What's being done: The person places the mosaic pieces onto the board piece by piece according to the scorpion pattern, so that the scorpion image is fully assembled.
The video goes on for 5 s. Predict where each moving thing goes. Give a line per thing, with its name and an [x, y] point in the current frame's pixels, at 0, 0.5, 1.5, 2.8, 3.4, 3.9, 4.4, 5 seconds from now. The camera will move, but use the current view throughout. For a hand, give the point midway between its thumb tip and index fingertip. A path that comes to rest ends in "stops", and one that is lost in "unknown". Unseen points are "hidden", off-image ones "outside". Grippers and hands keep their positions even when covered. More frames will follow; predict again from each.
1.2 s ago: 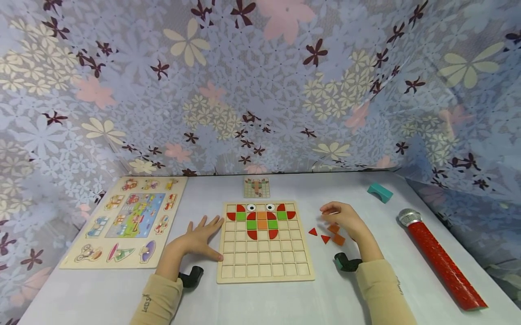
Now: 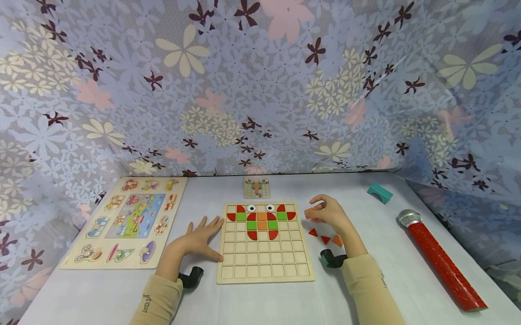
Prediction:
orange square tile: [310, 214] [291, 215] [263, 232] stops
orange square tile: [338, 240] [338, 240] [338, 240] [338, 240] [338, 240] [338, 239] [332, 230] [311, 219]
right hand: [313, 207] [295, 209] [268, 228] [298, 222] [330, 230] [339, 238] [333, 222] [314, 212]

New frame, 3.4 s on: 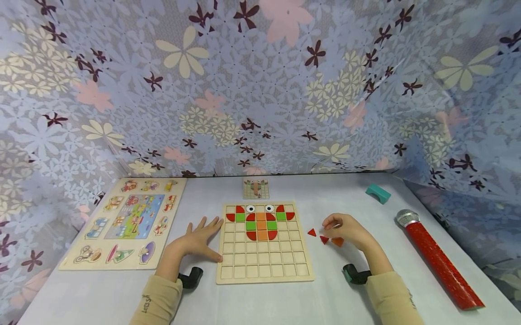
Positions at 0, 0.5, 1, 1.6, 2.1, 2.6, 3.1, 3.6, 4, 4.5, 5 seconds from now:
orange square tile: [338, 241] [336, 239] [331, 230] [310, 219] [288, 220] [270, 232] [262, 246] stops
right hand: [329, 230] [338, 238] [331, 222] [313, 213] [291, 214] [275, 226] [269, 241] [270, 242] [272, 235] [294, 224] [313, 222]

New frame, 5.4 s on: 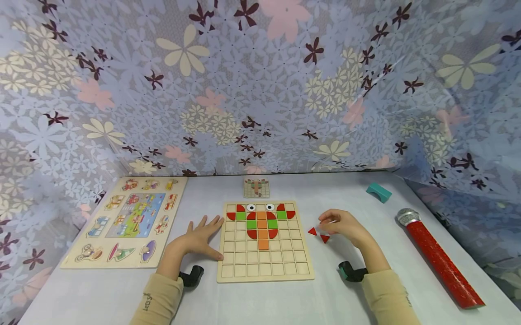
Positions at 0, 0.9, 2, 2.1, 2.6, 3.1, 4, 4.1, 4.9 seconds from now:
red quarter-circle tile: [356, 236] [356, 236] [351, 235] [346, 231] [302, 226] [265, 250] [264, 255] stops
right hand: [324, 222] [354, 223] [353, 232] [347, 229] [304, 223] [271, 247] [271, 252] [271, 252] [299, 229]

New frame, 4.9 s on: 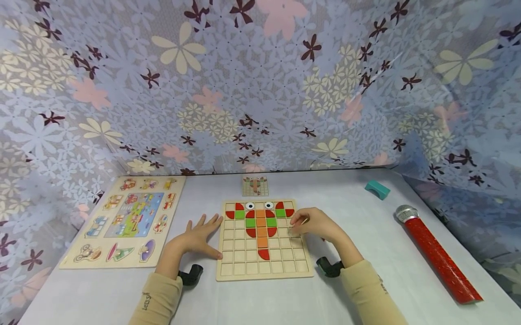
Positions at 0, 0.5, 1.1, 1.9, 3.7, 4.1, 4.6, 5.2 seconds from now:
red triangle tile: [311, 229] [311, 229] [310, 229] [294, 232] [275, 256] stops
right hand: [297, 227] [317, 221] [317, 229] [299, 228] [280, 253] [288, 243] [319, 233] [328, 237]

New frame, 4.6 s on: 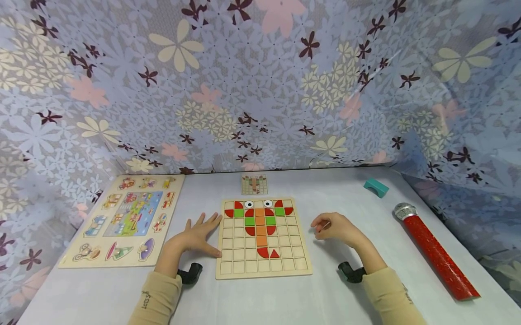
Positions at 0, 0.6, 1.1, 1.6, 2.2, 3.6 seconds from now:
red triangle tile: [322, 235] [322, 235] [323, 233] [305, 232] [282, 237] [274, 263]
right hand: [318, 232] [327, 235] [327, 235] [309, 232] [288, 235] [281, 261]

